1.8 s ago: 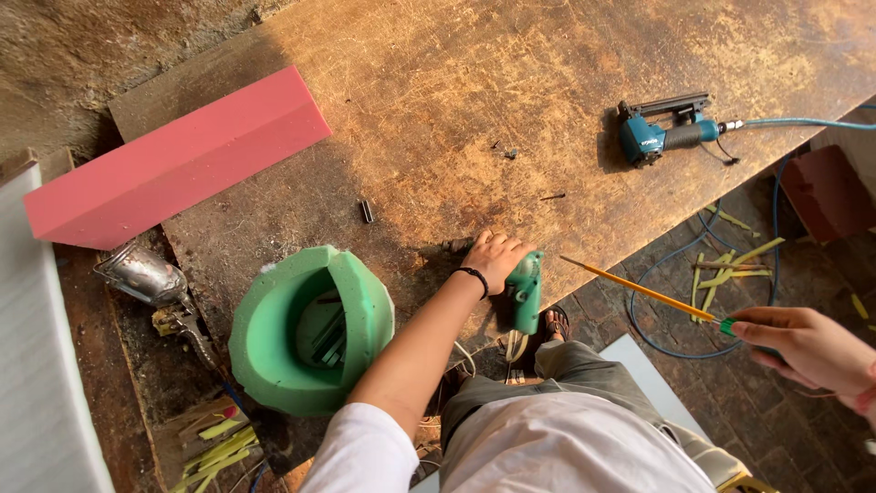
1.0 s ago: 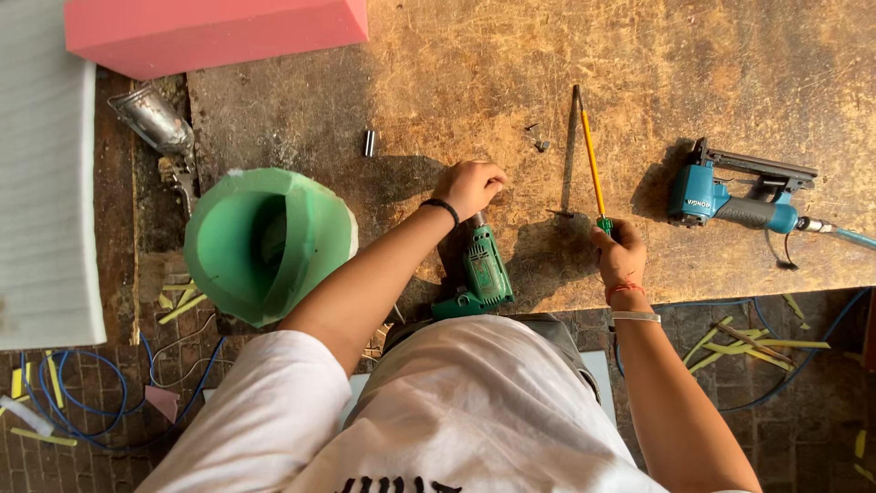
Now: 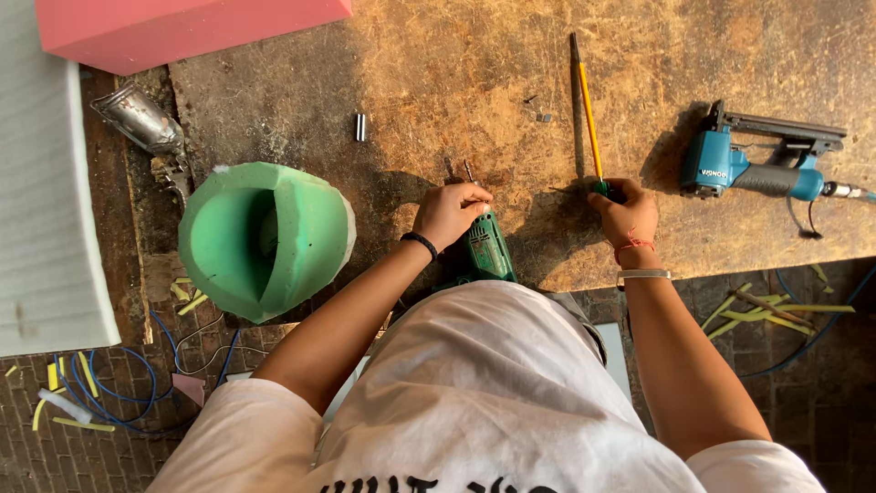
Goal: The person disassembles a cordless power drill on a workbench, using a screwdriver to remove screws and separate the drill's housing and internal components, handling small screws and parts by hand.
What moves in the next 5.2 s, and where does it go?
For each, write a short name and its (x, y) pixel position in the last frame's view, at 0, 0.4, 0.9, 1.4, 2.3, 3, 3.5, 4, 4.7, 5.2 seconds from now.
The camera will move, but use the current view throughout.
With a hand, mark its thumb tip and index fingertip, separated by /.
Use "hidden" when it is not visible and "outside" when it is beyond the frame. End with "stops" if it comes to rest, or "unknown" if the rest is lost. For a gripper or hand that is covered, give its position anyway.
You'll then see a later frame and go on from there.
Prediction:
yellow screwdriver with green handle: (590, 123) (588, 128) (584, 127) (583, 123) (583, 124) (585, 124) (592, 127) (597, 119) (577, 196) (499, 193)
left hand: (485, 206)/(487, 197) (485, 220)/(484, 212) (480, 205)/(478, 206) (481, 208)/(481, 212) (507, 159)/(505, 159) (464, 204)/(464, 199) (480, 222)/(476, 215) (478, 217)/(477, 212) (517, 197)/(519, 191) (518, 204)/(521, 197)
right hand: (592, 196)/(603, 185) (589, 202)/(603, 189) (584, 202)/(597, 188) (582, 201)/(597, 187) (582, 201)/(598, 187) (582, 200)/(598, 187) (590, 199)/(605, 183) (601, 191)/(610, 179) (640, 210)/(636, 173) (508, 176)/(510, 145)

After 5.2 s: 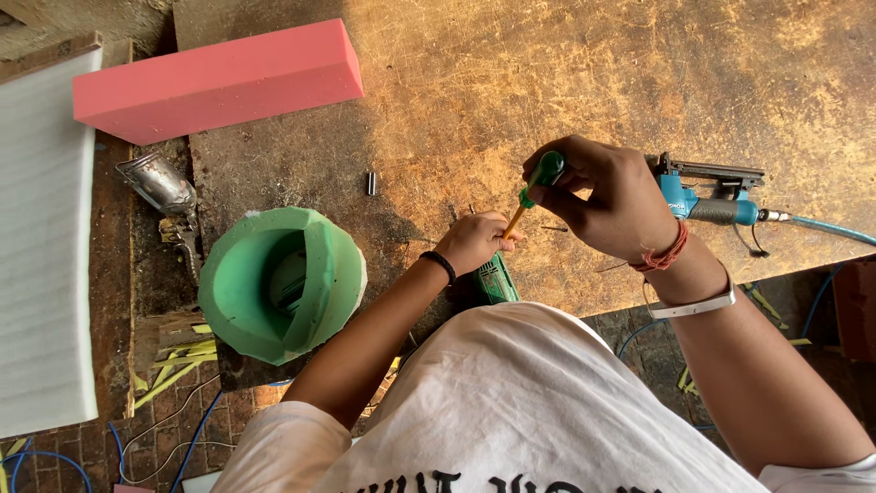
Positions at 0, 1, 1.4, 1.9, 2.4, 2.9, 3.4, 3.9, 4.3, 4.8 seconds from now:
yellow screwdriver with green handle: (523, 207) (522, 219) (526, 228) (503, 230) (516, 218) (512, 223) (515, 225) (519, 235) (520, 217) (511, 214)
left hand: (515, 244)/(517, 239) (513, 250)/(510, 246) (516, 256)/(510, 240) (515, 248)/(499, 238) (516, 240)/(511, 226) (514, 235)/(502, 232) (506, 230)/(504, 232) (514, 237)/(515, 229) (513, 227)/(505, 218) (518, 231)/(507, 217)
right hand: (530, 192)/(529, 169) (530, 211)/(527, 188) (519, 240)/(546, 210) (507, 242)/(505, 206) (498, 230)/(526, 187) (495, 248)/(523, 201) (495, 243)/(511, 197) (498, 259)/(511, 211) (488, 236)/(526, 203) (496, 229)/(530, 190)

